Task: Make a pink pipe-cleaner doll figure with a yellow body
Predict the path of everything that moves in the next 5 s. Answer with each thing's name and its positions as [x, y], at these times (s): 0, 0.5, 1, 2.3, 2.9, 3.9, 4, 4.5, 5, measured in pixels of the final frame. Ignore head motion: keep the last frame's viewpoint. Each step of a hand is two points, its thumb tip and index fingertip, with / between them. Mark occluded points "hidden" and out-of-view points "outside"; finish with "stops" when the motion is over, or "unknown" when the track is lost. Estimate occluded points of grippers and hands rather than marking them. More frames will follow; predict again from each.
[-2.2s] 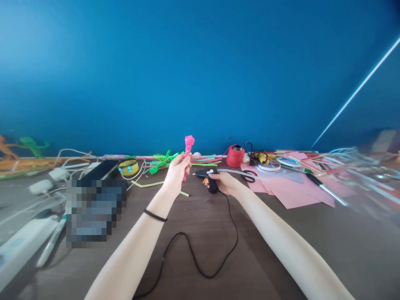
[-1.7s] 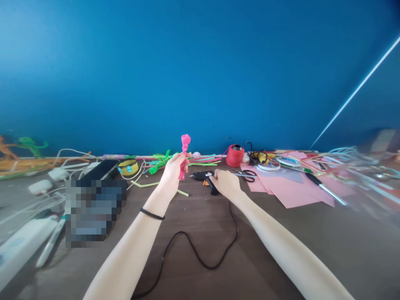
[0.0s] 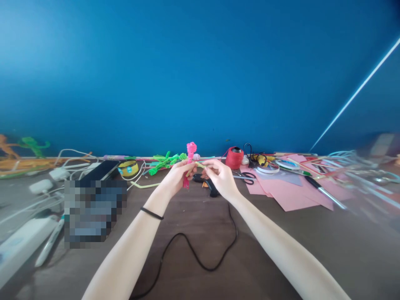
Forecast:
pink pipe-cleaner doll: [189, 160] [194, 164] [197, 167] [203, 163] stops
short yellow pipe cleaner: [197, 163] [200, 167] [205, 172] [203, 166] stops
left hand: [196, 163]/[196, 165] [201, 167]/[199, 172] [206, 171]/[202, 175] [200, 164]/[207, 168] [198, 162]/[209, 168] [205, 165]/[210, 168] [205, 165]/[210, 168] [203, 164]/[201, 167] [202, 164]/[200, 167]
right hand: [204, 169]/[203, 167] [206, 176]/[207, 176] [210, 170]/[207, 179] [209, 167]/[209, 169] [209, 167]/[211, 170] [208, 166]/[211, 169] [208, 165]/[211, 170] [208, 166]/[209, 169] [207, 167]/[207, 168]

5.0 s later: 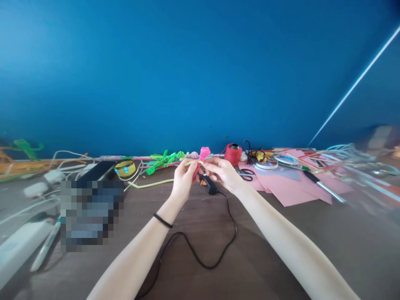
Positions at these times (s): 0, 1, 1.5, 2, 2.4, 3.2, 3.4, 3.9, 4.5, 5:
pink pipe-cleaner doll: [201, 162] [200, 166] [202, 167] [202, 168] [204, 169] [204, 168] [203, 164] [203, 169] stops
short yellow pipe cleaner: [199, 162] [200, 163] [201, 164] [202, 164] [203, 166] [203, 166] [205, 168] stops
left hand: [199, 162]/[198, 165] [198, 163]/[199, 166] [200, 164]/[201, 165] [201, 164]/[202, 165] [201, 166]/[203, 168] [201, 167]/[203, 166] [203, 167]/[203, 166] [203, 168]/[202, 169] [202, 168]/[203, 168] [201, 170]/[203, 171]

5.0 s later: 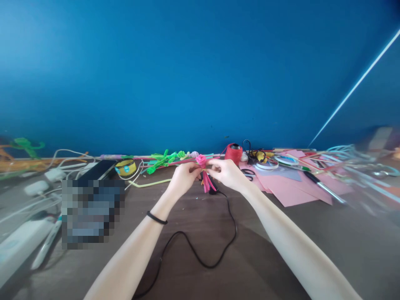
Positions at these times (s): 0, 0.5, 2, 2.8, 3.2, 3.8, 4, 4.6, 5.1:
right hand: [207, 171]/[203, 168] [207, 172]/[205, 173] [206, 172]/[201, 170] [208, 169]/[212, 179] [208, 166]/[209, 175] [207, 166]/[202, 169] stops

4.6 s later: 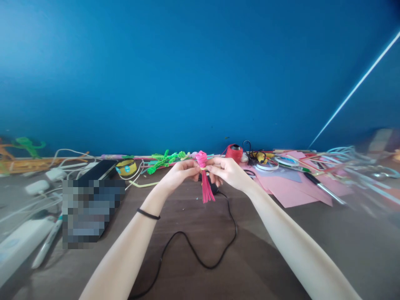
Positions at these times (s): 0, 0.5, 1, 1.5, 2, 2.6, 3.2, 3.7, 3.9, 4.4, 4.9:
left hand: [202, 170]/[200, 174] [200, 167]/[202, 170] [201, 168]/[203, 171] [205, 168]/[205, 168] [206, 168]/[204, 170] [208, 168]/[205, 170] [208, 168]/[205, 170] [208, 168]/[205, 170] [208, 167]/[206, 169] stops
right hand: [207, 168]/[201, 168] [208, 166]/[202, 169] [207, 167]/[203, 171] [209, 168]/[204, 166] [209, 168]/[208, 168] [209, 169]/[210, 169] stops

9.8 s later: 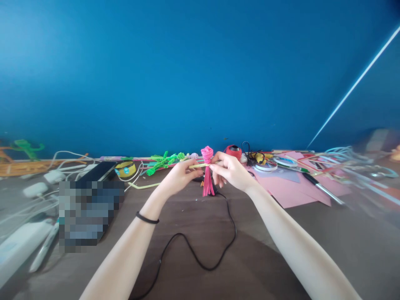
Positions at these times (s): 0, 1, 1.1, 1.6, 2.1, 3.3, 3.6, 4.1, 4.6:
left hand: [205, 172]/[204, 171] [199, 171]/[197, 176] [195, 168]/[192, 177] [200, 165]/[203, 166] [204, 170]/[206, 168] [205, 172]/[204, 169] [200, 169]/[201, 166] [199, 171]/[201, 169] [198, 171]/[200, 170]
right hand: [210, 167]/[212, 167] [210, 167]/[212, 167] [210, 167]/[211, 168] [208, 169]/[209, 170] [209, 172]/[209, 172] [207, 170]/[204, 171] [211, 163]/[206, 160] [208, 164]/[204, 161] [209, 166]/[204, 163]

